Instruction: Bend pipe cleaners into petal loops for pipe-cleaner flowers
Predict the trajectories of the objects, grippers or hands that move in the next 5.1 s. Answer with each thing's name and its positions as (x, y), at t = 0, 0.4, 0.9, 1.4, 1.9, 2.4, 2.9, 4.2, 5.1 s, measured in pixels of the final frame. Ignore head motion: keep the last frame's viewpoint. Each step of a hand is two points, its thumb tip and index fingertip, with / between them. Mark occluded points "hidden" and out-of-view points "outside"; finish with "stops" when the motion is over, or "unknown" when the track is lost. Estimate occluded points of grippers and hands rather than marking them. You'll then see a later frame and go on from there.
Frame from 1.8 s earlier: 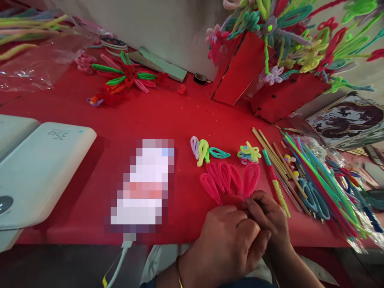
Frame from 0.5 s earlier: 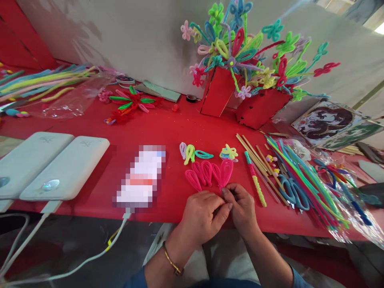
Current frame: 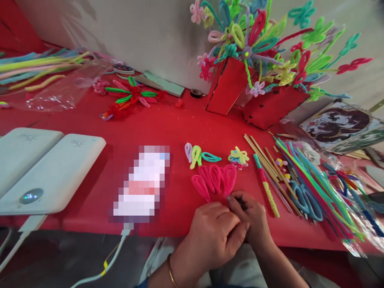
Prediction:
stick wrapped in teal, pink and yellow pipe cleaners: (265, 183) (265, 183) (265, 183) (265, 183) (265, 183) (265, 183) (265, 183) (300, 185) (272, 176)
pink pipe-cleaner petal loop: (229, 180) (223, 186) (223, 186) (223, 186) (224, 185) (228, 181) stops
left hand: (246, 223)/(237, 236) (246, 225)/(238, 237) (245, 223)/(238, 235) (244, 223)/(237, 236) (243, 217)/(237, 229) (246, 209)/(240, 220) (278, 215)/(264, 221) (279, 211)/(270, 203) (272, 206)/(259, 195)
right hand: (228, 196)/(228, 203) (228, 197)/(227, 203) (229, 196)/(228, 205) (230, 196)/(229, 204) (236, 198)/(232, 206) outside (317, 266)/(298, 245) (299, 213)/(289, 206) (273, 196)/(267, 195)

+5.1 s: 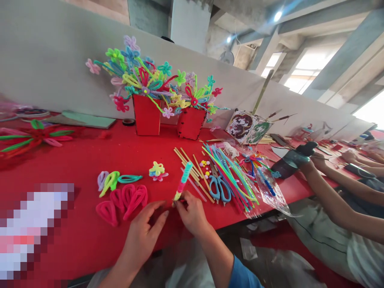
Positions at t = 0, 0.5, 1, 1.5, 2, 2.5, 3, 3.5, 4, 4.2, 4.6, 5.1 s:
stick wrapped in teal, pink and yellow pipe cleaners: (182, 182) (199, 189) (198, 190) (196, 190) (197, 190) (193, 187) (193, 188) (181, 184) (176, 183) stops
left hand: (167, 211)/(165, 205) (170, 213)/(172, 211) (169, 213)/(172, 217) (170, 215)/(171, 218) (170, 216)/(172, 220) (171, 216)/(173, 219) (172, 218)/(170, 218) (174, 224)/(178, 218) (174, 225)/(179, 225) (174, 225)/(178, 226) (173, 225)/(177, 227) (174, 225)/(179, 224)
right hand: (177, 201)/(174, 202) (178, 205)/(175, 203) (181, 204)/(179, 201) (181, 202)/(177, 201) (182, 203)/(178, 202) (179, 204)/(175, 206) (181, 203)/(176, 202) (176, 204)/(173, 201) (174, 206)/(168, 198) (173, 207)/(168, 199) (173, 207)/(168, 200) (174, 207)/(169, 196)

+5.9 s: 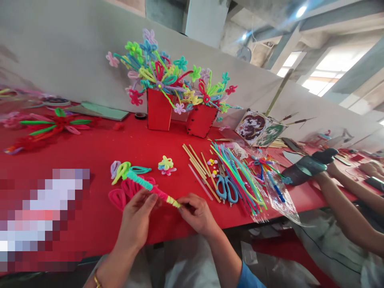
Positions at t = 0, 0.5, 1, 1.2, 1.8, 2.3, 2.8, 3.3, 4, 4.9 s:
stick wrapped in teal, pink and yellow pipe cleaners: (155, 190) (153, 190) (150, 191) (153, 189) (152, 190) (151, 193) (150, 193) (153, 191) (145, 193) (142, 192)
left hand: (156, 194)/(152, 189) (154, 191)/(151, 190) (151, 192)/(149, 193) (152, 193)/(153, 192) (154, 194)/(154, 194) (152, 193)/(153, 195) (152, 194)/(153, 195) (160, 196)/(161, 193) (151, 194)/(153, 196) (156, 196)/(158, 201)

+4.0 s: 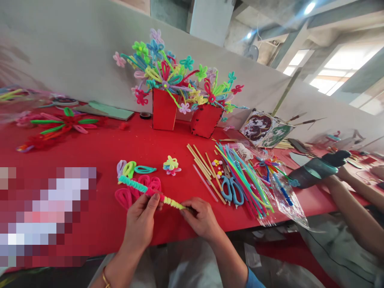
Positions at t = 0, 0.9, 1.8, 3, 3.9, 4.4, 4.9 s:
stick wrapped in teal, pink and yellow pipe cleaners: (151, 193) (148, 192) (150, 186) (163, 179) (211, 184) (189, 168) (180, 167)
left hand: (157, 194)/(159, 196) (162, 196)/(163, 201) (169, 196)/(168, 203) (179, 205)/(176, 214) (186, 210)/(190, 211) (183, 206)/(185, 206) (181, 205)/(184, 209)
right hand: (182, 209)/(178, 207) (183, 207)/(182, 205) (183, 208)/(180, 211) (183, 209)/(180, 215) (193, 202)/(190, 203) (199, 187)/(196, 186) (187, 175)/(188, 167)

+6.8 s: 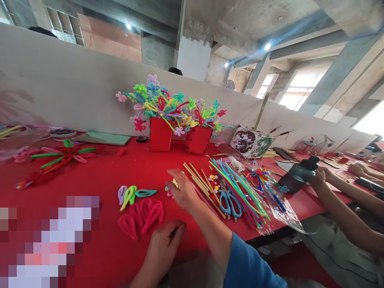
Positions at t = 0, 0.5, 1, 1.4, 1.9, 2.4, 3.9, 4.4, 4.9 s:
bunch of lavender, lime and teal petal loops: (133, 194) (133, 193) (124, 196) (152, 163) (177, 177) stops
left hand: (183, 224)/(186, 232) (182, 226)/(182, 241) (167, 235)/(171, 246) (174, 234)/(174, 249) (178, 233)/(177, 246) (179, 232)/(180, 241) unknown
right hand: (166, 182)/(165, 172) (146, 192)/(144, 189) (116, 199)/(127, 189) (148, 169)/(149, 164) (173, 169)/(175, 166) (190, 184)/(184, 181) unknown

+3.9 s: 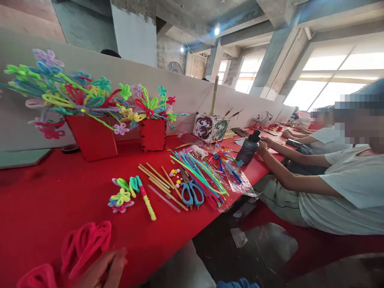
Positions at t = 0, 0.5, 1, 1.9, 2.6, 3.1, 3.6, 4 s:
pink pipe-cleaner petal loop: (93, 246) (93, 246) (93, 246) (93, 246) (95, 250) (108, 252) outside outside

